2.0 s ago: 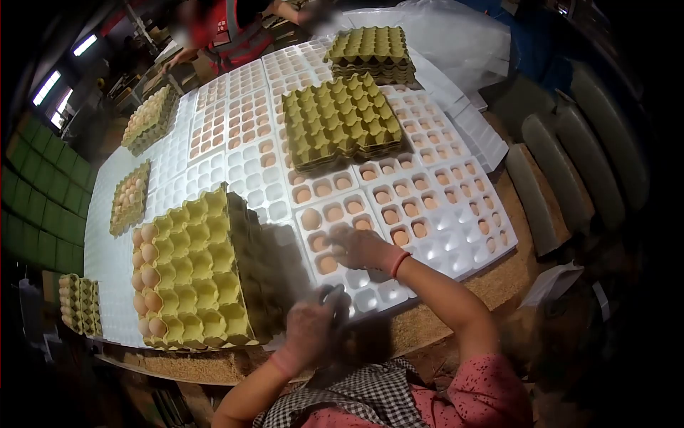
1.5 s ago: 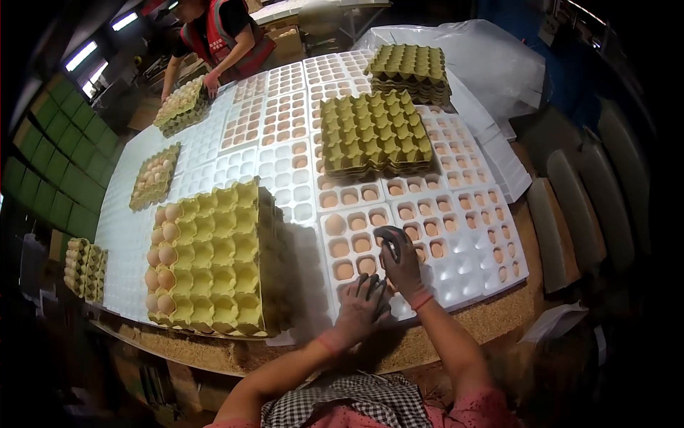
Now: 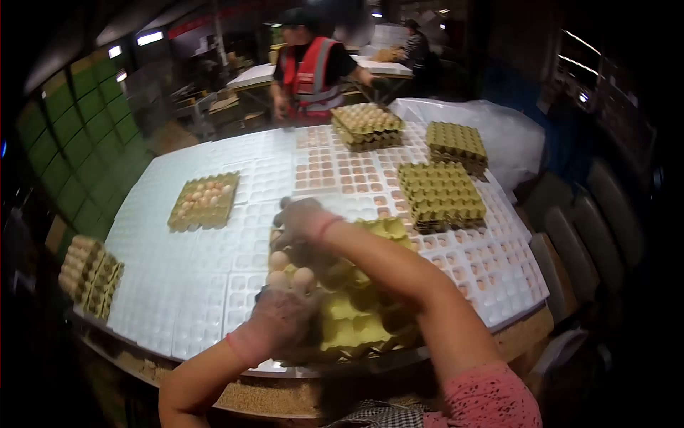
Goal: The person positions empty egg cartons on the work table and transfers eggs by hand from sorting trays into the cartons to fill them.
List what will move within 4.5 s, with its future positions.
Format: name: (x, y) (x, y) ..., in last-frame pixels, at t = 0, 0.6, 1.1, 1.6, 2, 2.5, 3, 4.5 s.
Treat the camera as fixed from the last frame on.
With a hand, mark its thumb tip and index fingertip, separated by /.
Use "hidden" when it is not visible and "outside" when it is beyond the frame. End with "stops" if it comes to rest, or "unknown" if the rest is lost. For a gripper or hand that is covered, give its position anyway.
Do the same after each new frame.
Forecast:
handful of eggs: (280, 235) (505, 266) (512, 279) hidden hidden hidden hidden (495, 284)
handful of eggs: (291, 300) (475, 350) (504, 282) hidden hidden hidden hidden hidden
handful of eggs: hidden (290, 269) (290, 269) (290, 269) (295, 252) (294, 238) (484, 259) hidden
handful of eggs: hidden (278, 317) (278, 317) (278, 317) (276, 317) (277, 287) (353, 395) hidden
left hand: (311, 319)/(313, 296) (477, 363)/(472, 336) (514, 286)/(512, 275) (492, 351)/(497, 321) (286, 355)/(285, 327) (280, 333)/(277, 302) (370, 409)/(367, 367) (268, 319)/(261, 305)
right hand: (277, 244)/(283, 229) (504, 268)/(511, 258) (521, 273)/(519, 269) (473, 242)/(471, 229) (300, 256)/(293, 241) (286, 256)/(283, 237) (483, 269)/(490, 251) (419, 332)/(436, 285)

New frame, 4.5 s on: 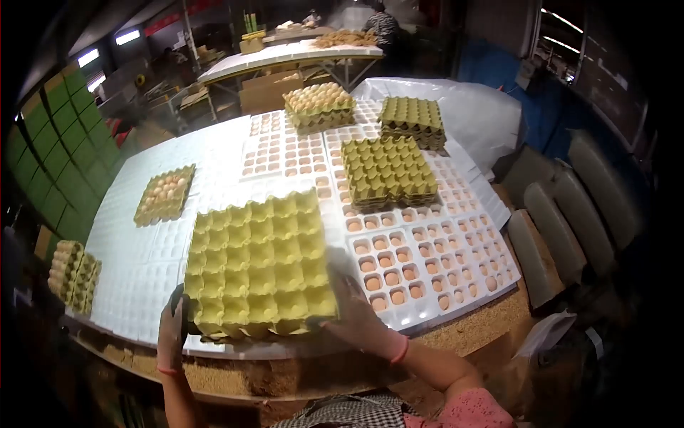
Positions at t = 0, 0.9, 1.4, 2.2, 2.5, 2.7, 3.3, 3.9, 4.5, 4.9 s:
yellow pulp egg tray: (259, 264) (390, 166) stops
handful of eggs: hidden hidden (312, 308) (307, 296) (322, 250) (309, 257) (419, 301) hidden hidden hidden
handful of eggs: hidden hidden (289, 307) (265, 309) (275, 303) (277, 297) (368, 336) hidden hidden hidden
handful of eggs: hidden hidden (301, 242) (301, 242) (301, 242) (301, 242) (301, 242) (301, 242) (296, 240) (298, 217)
handful of eggs: hidden hidden hidden (278, 245) (278, 245) (278, 245) (278, 245) (278, 245) (271, 241) (274, 229)
left hand: (184, 297)/(184, 285) (351, 184)/(346, 180) (242, 217)/(240, 205) (255, 318)/(251, 297) (280, 309)/(279, 291) (286, 315)/(281, 303) (373, 348)/(377, 335) (385, 318)/(387, 302) (276, 270)/(279, 242) (281, 246)/(281, 231)
right hand: (319, 318)/(332, 268) (430, 182)/(437, 174) (491, 285)/(497, 280) (309, 313)/(310, 285) (313, 281)/(308, 245) (313, 278)/(312, 252) (413, 307)/(419, 291) (321, 294)/(316, 271) (298, 259)/(301, 237) (301, 240)/(296, 223)

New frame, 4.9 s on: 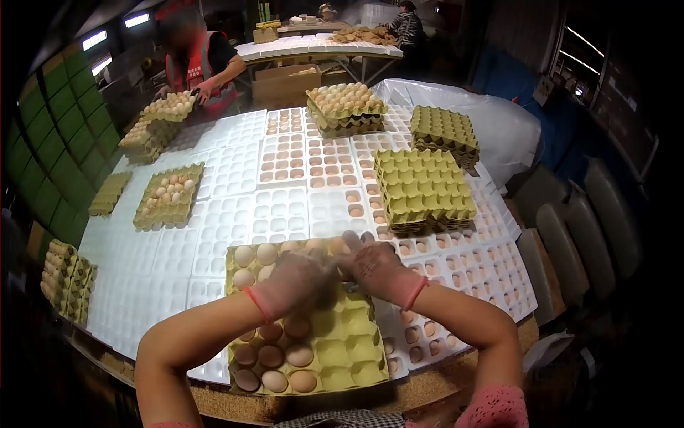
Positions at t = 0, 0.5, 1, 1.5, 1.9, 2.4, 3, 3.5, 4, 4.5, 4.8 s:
handful of eggs: (344, 253) (345, 224) (329, 228) (329, 228) (329, 228) (329, 228) (329, 228) hidden hidden hidden hidden
handful of eggs: (318, 267) (316, 212) (318, 212) (318, 212) hidden hidden hidden hidden hidden hidden hidden
handful of eggs: (328, 247) (328, 247) (328, 247) (333, 235) (306, 243) (324, 187) (374, 205) hidden hidden hidden hidden
handful of eggs: (281, 252) (281, 252) (281, 252) (276, 254) (257, 249) (280, 205) (295, 211) stops
handful of eggs: hidden hidden hidden hidden hidden (293, 300) (293, 300) (293, 300) (293, 300) (293, 300) (311, 271)
handful of eggs: hidden hidden hidden hidden hidden (244, 268) (244, 268) (244, 268) (244, 268) (242, 265) (206, 245)
left hand: (330, 292)/(328, 272) (320, 220)/(330, 206) (309, 196)/(309, 186) (283, 265)/(299, 239) (248, 244)/(251, 233) (273, 212)/(282, 194) (290, 202)/(294, 191) (219, 198)/(225, 191) (166, 190)/(170, 186) (234, 289)/(245, 270) (204, 256)/(211, 236)
right hand: (348, 280)/(343, 260) (344, 230)/(349, 219) (328, 197)/(330, 187) (324, 233)/(328, 214) (304, 275)/(303, 247) (323, 180)/(320, 181) (364, 190)/(360, 185) (360, 169)/(346, 163) (390, 279)/(385, 265) (278, 268)/(279, 249) (291, 291)/(286, 259)

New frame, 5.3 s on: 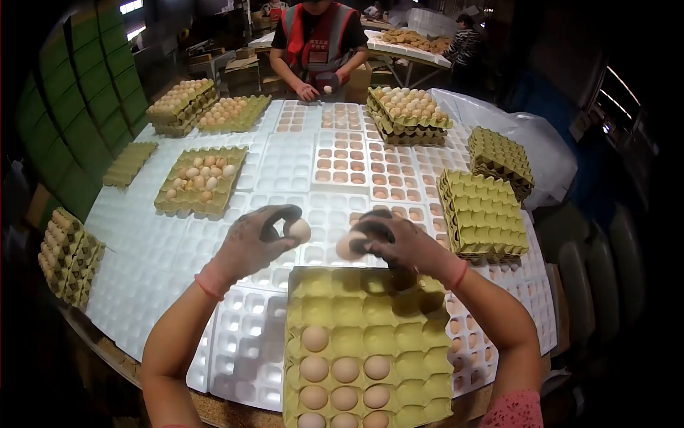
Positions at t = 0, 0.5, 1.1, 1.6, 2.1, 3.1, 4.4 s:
handful of eggs: (353, 246) (338, 218) (338, 218) (338, 218) (338, 218) hidden hidden
handful of eggs: (296, 230) (316, 207) (317, 216) (318, 228) (322, 255) hidden hidden
handful of eggs: (376, 367) (376, 367) (376, 367) (376, 367) (391, 355) (321, 188) hidden
handful of eggs: (314, 353) (314, 353) (314, 353) (314, 353) (314, 356) (287, 225) (280, 231)
left hand: (295, 248)/(300, 216) (322, 204)/(320, 194) (314, 224)/(321, 204) (323, 234)/(329, 216) (304, 348)/(326, 316) (285, 229)/(283, 208) (282, 324)/(285, 286)
right hand: (356, 258)/(354, 237) (337, 195)/(342, 185) (341, 226)/(337, 205) (348, 202)/(348, 186) (395, 371)/(389, 351) (319, 192)/(328, 188) (383, 399)/(374, 382)

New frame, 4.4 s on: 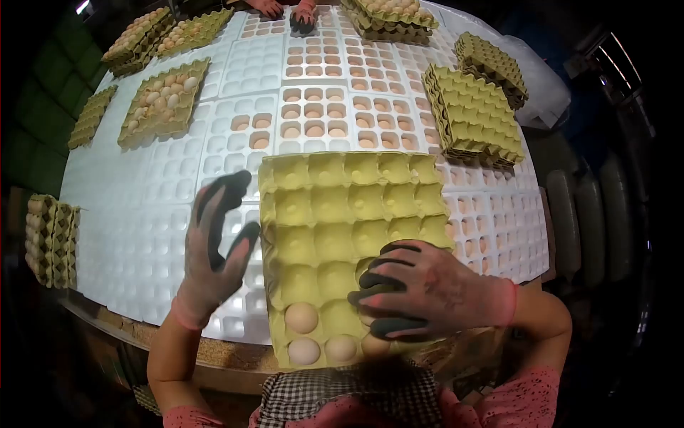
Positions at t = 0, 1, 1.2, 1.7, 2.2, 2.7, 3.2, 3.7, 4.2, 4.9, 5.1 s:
yellow pulp egg tray: (355, 251) (355, 251) (355, 251) (355, 251) (355, 251) (350, 252) (498, 91) (477, 111) stops
handful of eggs: (358, 347) (338, 313) (235, 140) (234, 134) (246, 140) (246, 140) hidden hidden hidden hidden hidden
handful of eggs: (302, 334) (269, 347) (191, 183) (219, 157) (224, 161) (233, 173) hidden hidden hidden hidden hidden
handful of eggs: hidden hidden hidden hidden hidden hidden (458, 302) (456, 311) (471, 278) (467, 176) (425, 161)
handful of eggs: hidden hidden hidden hidden hidden hidden (419, 326) (415, 326) (410, 302) (356, 247) (257, 142)
left hand: (250, 228)/(247, 176) (268, 358)/(260, 315) (201, 199)/(183, 167) (232, 159)/(225, 143) (231, 168)/(228, 149) (248, 247)/(243, 213) (267, 321)/(248, 269) (398, 347)/(413, 309) (421, 307)/(418, 284) (364, 270)/(357, 211) (261, 155)/(256, 123)
right hand: (384, 319)/(371, 296) (345, 339)/(321, 298) (238, 167)/(232, 135) (226, 137)/(231, 131) (252, 85)/(257, 82) (438, 354)/(412, 351) (468, 106)/(476, 90) (455, 320)/(451, 298) (460, 288)/(462, 262) (455, 195)/(458, 165) (421, 169)/(420, 153)

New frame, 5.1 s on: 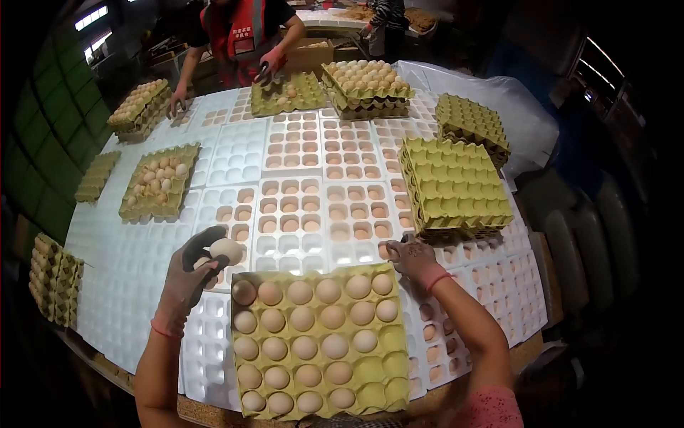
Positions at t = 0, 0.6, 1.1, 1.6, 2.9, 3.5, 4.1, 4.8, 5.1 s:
handful of eggs: (393, 250) (338, 245) (353, 251) hidden hidden hidden hidden hidden hidden
handful of eggs: (219, 255) (300, 236) (314, 235) hidden hidden hidden hidden hidden hidden
handful of eggs: (370, 286) (370, 286) (382, 283) (420, 275) (255, 262) (279, 242) hidden hidden hidden
handful of eggs: (328, 290) (328, 290) (328, 290) (316, 277) (167, 290) (254, 232) hidden hidden hidden
handful of eggs: (387, 310) (387, 310) (387, 310) (387, 310) (387, 310) (387, 310) (403, 302) (352, 320) (264, 234)
handful of eggs: hidden hidden hidden hidden (300, 304) (300, 304) (302, 299) (292, 315) (251, 306)
left hand: (222, 267)/(220, 234) (301, 246)/(309, 227) (305, 245)/(317, 216) (320, 295)/(328, 277) (167, 294)/(161, 274) (259, 243)/(267, 232) (296, 296)/(319, 273) (299, 330)/(308, 302) (235, 325)/(227, 292)
right hand: (391, 258)/(390, 241) (337, 253)/(337, 245) (393, 288)/(381, 262) (423, 287)/(412, 270) (253, 264)/(248, 255) (301, 232)/(292, 219) (387, 328)/(389, 299) (345, 354)/(342, 328) (235, 260)/(238, 229)

